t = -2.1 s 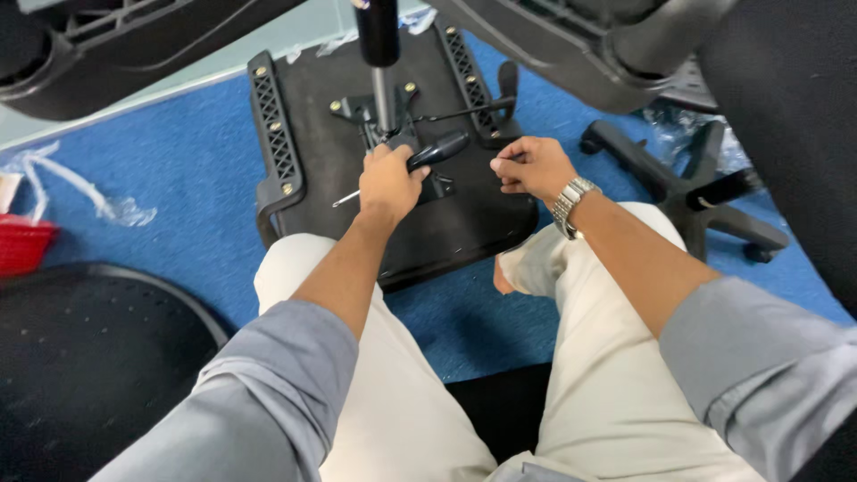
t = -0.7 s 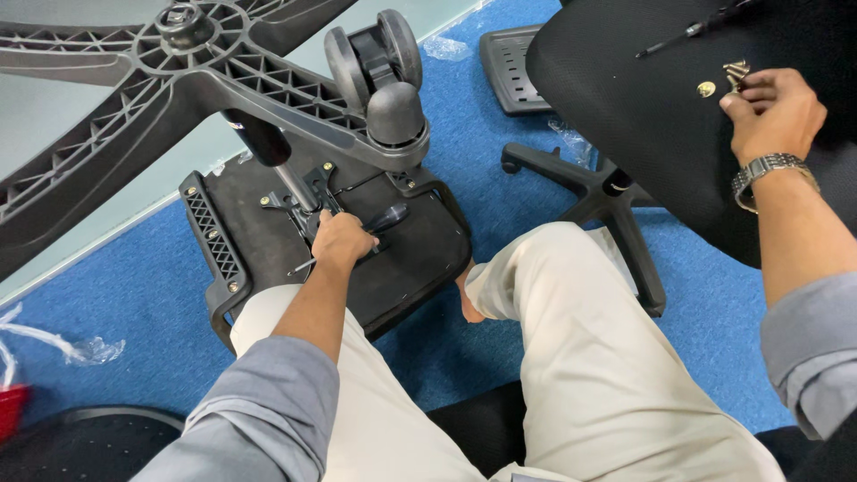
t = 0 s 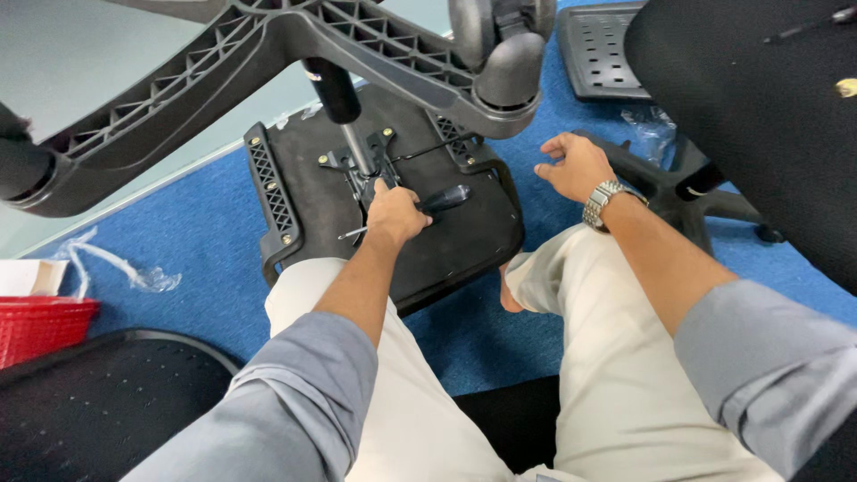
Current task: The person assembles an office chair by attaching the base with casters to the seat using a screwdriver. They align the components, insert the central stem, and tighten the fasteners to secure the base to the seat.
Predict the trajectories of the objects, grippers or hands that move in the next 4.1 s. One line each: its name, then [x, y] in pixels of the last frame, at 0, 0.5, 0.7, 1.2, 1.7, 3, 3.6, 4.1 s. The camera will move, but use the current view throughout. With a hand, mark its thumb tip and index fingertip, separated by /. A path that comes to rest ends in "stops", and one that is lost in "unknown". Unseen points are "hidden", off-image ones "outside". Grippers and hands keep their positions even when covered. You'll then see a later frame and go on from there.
black-handled screwdriver: [422, 208] [411, 207] [415, 207] [412, 203] [388, 192] hidden hidden hidden
black office chair with wheeled base: [379, 190] [379, 193] [382, 182] [380, 181] [379, 197] [422, 277] [399, 274] [423, 253]
left hand: [427, 223]/[416, 201] [416, 219]/[405, 204] [416, 220]/[409, 205] [415, 217]/[408, 204] [394, 205]/[379, 202] [396, 248]/[384, 248] [404, 246]/[392, 247] [390, 229]/[378, 235]
right hand: [538, 166]/[546, 150] [501, 185]/[515, 169] [498, 170]/[515, 152] [485, 161]/[505, 142] [495, 186]/[518, 169] [511, 197]/[523, 186] [453, 189]/[447, 181] [494, 249]/[513, 254]

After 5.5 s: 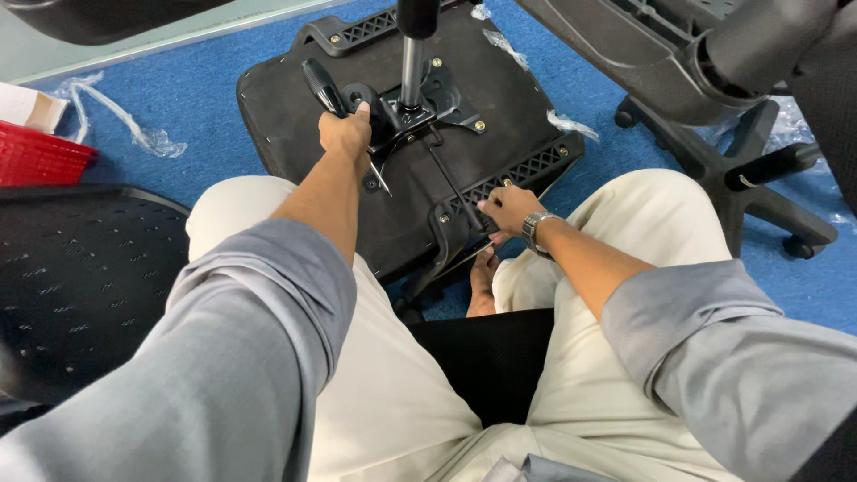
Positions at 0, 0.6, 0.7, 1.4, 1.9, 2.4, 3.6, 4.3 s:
black-handled screwdriver: [335, 107] [311, 79] [307, 69] [399, 178] [406, 194] hidden [298, 194] [292, 197]
black office chair with wheeled base: [406, 127] [391, 107] [389, 101] [396, 114] [391, 125] [397, 117] [386, 127] [393, 107]
left hand: [367, 108]/[351, 118] [341, 76]/[320, 84] [336, 65]/[315, 74] [428, 189]/[394, 194] [419, 199]/[397, 201] [421, 200]/[403, 207] [320, 199]/[310, 206] [312, 196]/[314, 209]
right hand: [482, 205]/[491, 212] [435, 197]/[439, 210] [429, 193]/[433, 207] [548, 164]/[558, 165] [533, 172]/[549, 178] [526, 202]/[549, 217] [510, 143]/[526, 156] [519, 154]/[516, 182]

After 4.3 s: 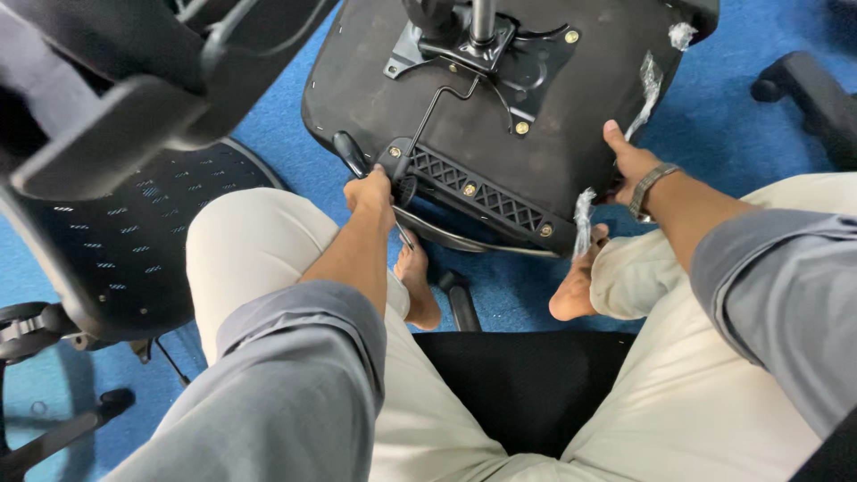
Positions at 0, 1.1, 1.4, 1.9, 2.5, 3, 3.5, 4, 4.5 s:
black-handled screwdriver: [359, 167] [395, 75] [470, 76] [542, 107] [578, 104] [573, 100] [570, 101] [558, 114] [547, 102]
black office chair with wheeled base: [482, 74] [528, 90] [522, 98] stops
left hand: [379, 166]/[380, 179] [419, 83]/[413, 90] [487, 99]/[487, 104] [529, 150]/[529, 127] [500, 135]/[509, 124] [497, 116]/[504, 112] [523, 110]/[537, 111] [530, 91]/[544, 117] [533, 85]/[557, 126]
right hand: [609, 122]/[599, 152] [574, 161]/[569, 189] [539, 110]/[533, 127] [536, 81]/[542, 84] [565, 117]/[593, 98] [556, 116]/[584, 93] [546, 112]/[578, 94] [548, 136]/[555, 106] [537, 122]/[567, 97]

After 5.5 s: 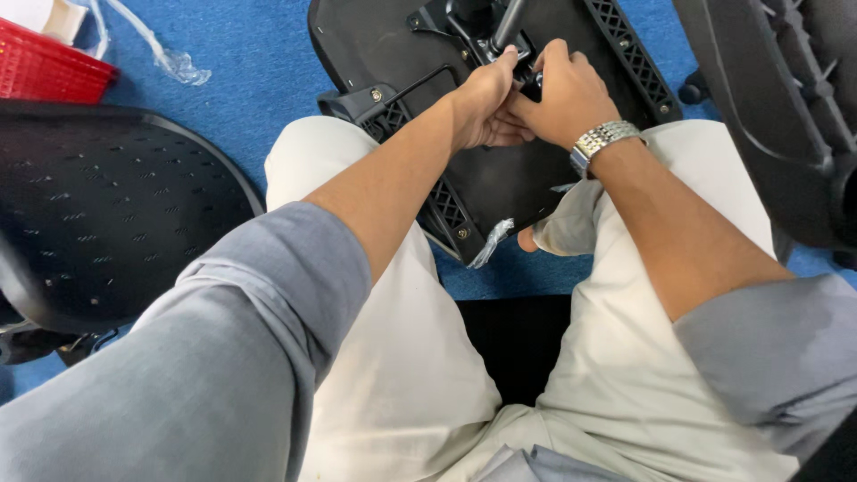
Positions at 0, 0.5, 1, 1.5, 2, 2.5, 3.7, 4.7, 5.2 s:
black-handled screwdriver: [528, 86] [529, 87] [528, 88] [521, 113] [514, 119] [515, 115] [523, 116] [519, 122] [515, 123]
left hand: [507, 48]/[531, 104] [516, 53]/[534, 94] [499, 52]/[521, 96] [501, 69]/[519, 116] [508, 96]/[515, 123] [512, 88]/[510, 117] [509, 97]/[516, 121] [496, 81]/[517, 121] [496, 80]/[517, 118]
right hand: [508, 102]/[543, 68] [517, 104]/[540, 71] [513, 109]/[526, 80] [504, 136]/[535, 101] [501, 142]/[522, 99] outside/[617, 5] outside/[641, 28] [519, 141]/[521, 109] [518, 140]/[520, 110]

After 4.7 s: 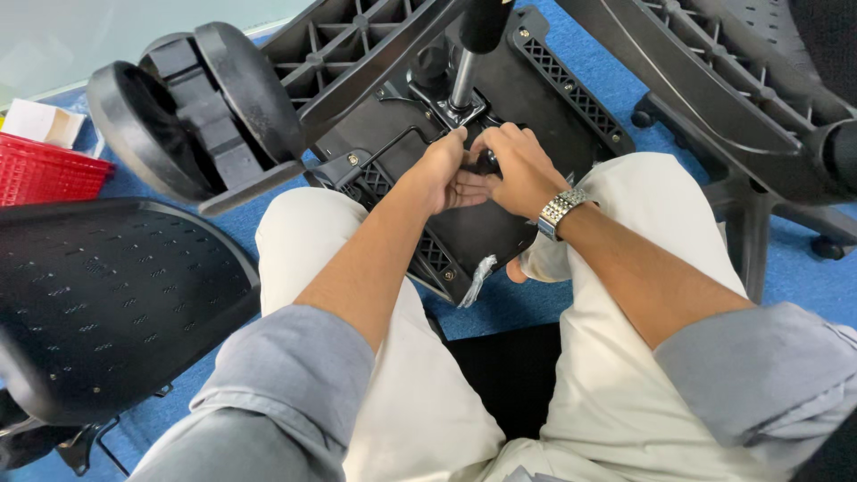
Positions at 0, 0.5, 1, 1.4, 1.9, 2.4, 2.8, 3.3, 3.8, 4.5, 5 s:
black-handled screwdriver: [485, 162] [481, 163] [487, 159] [484, 158] [488, 157] [490, 153] [484, 151] [492, 143] [492, 140] [489, 135] [495, 133]
left hand: [459, 128]/[484, 161] [458, 127]/[484, 158] [456, 124]/[486, 158] [458, 121]/[481, 158] [458, 115]/[486, 157] [457, 112]/[491, 155] [458, 110]/[491, 147] [455, 110]/[488, 148] [456, 111]/[485, 149] [448, 115]/[479, 142] [451, 110]/[489, 137]
right hand: [486, 180]/[483, 152] [485, 179]/[482, 152] [477, 168]/[492, 132] [490, 174]/[477, 134] [485, 170]/[486, 141] [480, 167]/[492, 125] [485, 166]/[479, 128] [483, 150]/[487, 117] [483, 155]/[492, 115] [482, 134]/[494, 106] [488, 136]/[504, 109]

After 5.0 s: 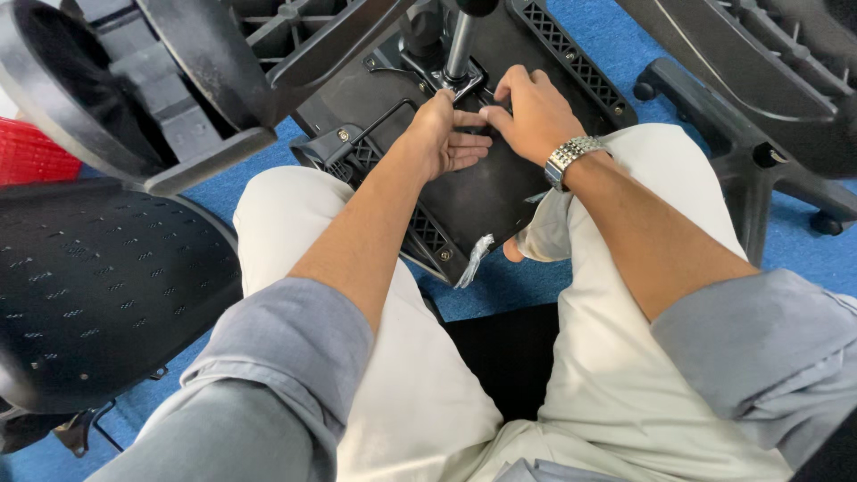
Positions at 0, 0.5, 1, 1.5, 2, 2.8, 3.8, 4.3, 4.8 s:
black-handled screwdriver: [493, 114] [489, 115] [501, 107] [496, 102] [483, 96] [480, 94] [481, 97] [485, 96] [487, 88]
left hand: [447, 91]/[486, 119] [449, 89]/[488, 118] [437, 79]/[475, 111] [438, 78]/[479, 117] [478, 69]/[469, 104] [489, 68]/[478, 94] [494, 76]/[481, 90] [493, 72]/[475, 88] [494, 70]/[470, 90]
right hand: [485, 117]/[502, 89] [483, 112]/[490, 89] [490, 116]/[501, 79] [483, 119]/[495, 75] [471, 116]/[491, 74] [468, 109]/[500, 81] [477, 115]/[488, 86] [475, 115]/[484, 83] [478, 103]/[490, 69]

